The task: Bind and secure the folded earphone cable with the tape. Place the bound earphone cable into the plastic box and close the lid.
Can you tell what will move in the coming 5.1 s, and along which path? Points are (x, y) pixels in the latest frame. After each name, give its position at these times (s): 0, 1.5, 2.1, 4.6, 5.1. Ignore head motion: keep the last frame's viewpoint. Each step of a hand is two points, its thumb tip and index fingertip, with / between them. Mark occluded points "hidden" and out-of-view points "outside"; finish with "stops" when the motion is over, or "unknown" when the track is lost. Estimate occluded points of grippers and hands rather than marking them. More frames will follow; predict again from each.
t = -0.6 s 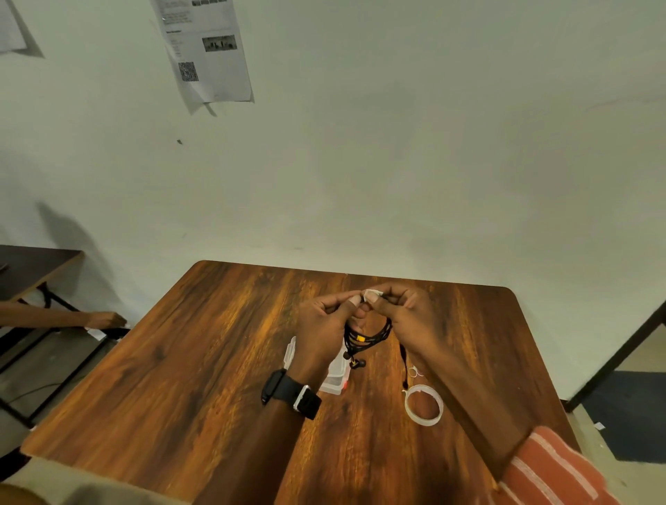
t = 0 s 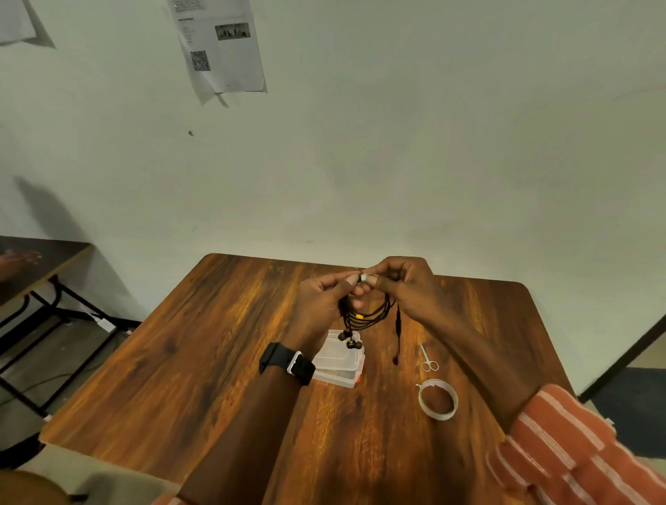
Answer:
coiled black earphone cable: (366, 309) (333, 348) (342, 365) stops
clear plastic box lid: (337, 352) (241, 329) (291, 329) (336, 343) (336, 343)
left hand: (354, 280)/(362, 278) (223, 350)/(228, 352) (258, 331)/(267, 331) (292, 357)/(295, 362) (291, 365)/(296, 369)
right hand: (370, 278)/(365, 274) (339, 342)/(340, 338) (336, 350)/(340, 353) unknown

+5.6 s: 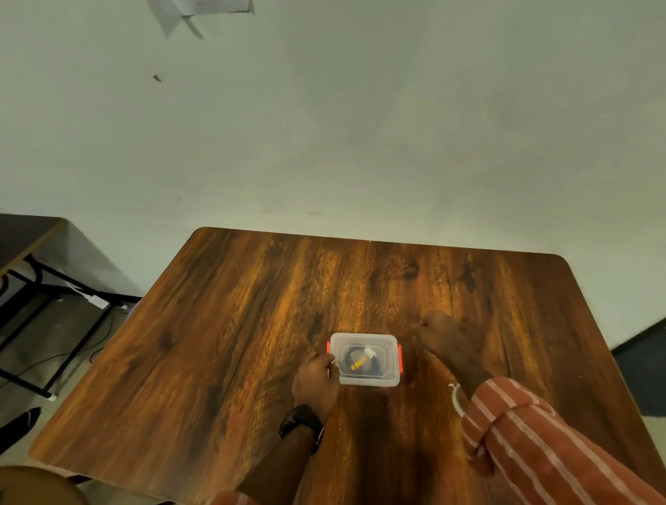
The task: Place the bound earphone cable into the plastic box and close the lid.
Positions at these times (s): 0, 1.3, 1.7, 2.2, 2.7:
small metal scissors: hidden (368, 338) (353, 362) (363, 366) (363, 366)
white tape roll: (468, 401) (468, 401) (468, 401) (477, 403) (391, 360)
right hand: (418, 325)/(423, 332) (369, 350)/(368, 346) (359, 354)/(365, 348) (458, 426)/(462, 401) (394, 383)/(388, 364)

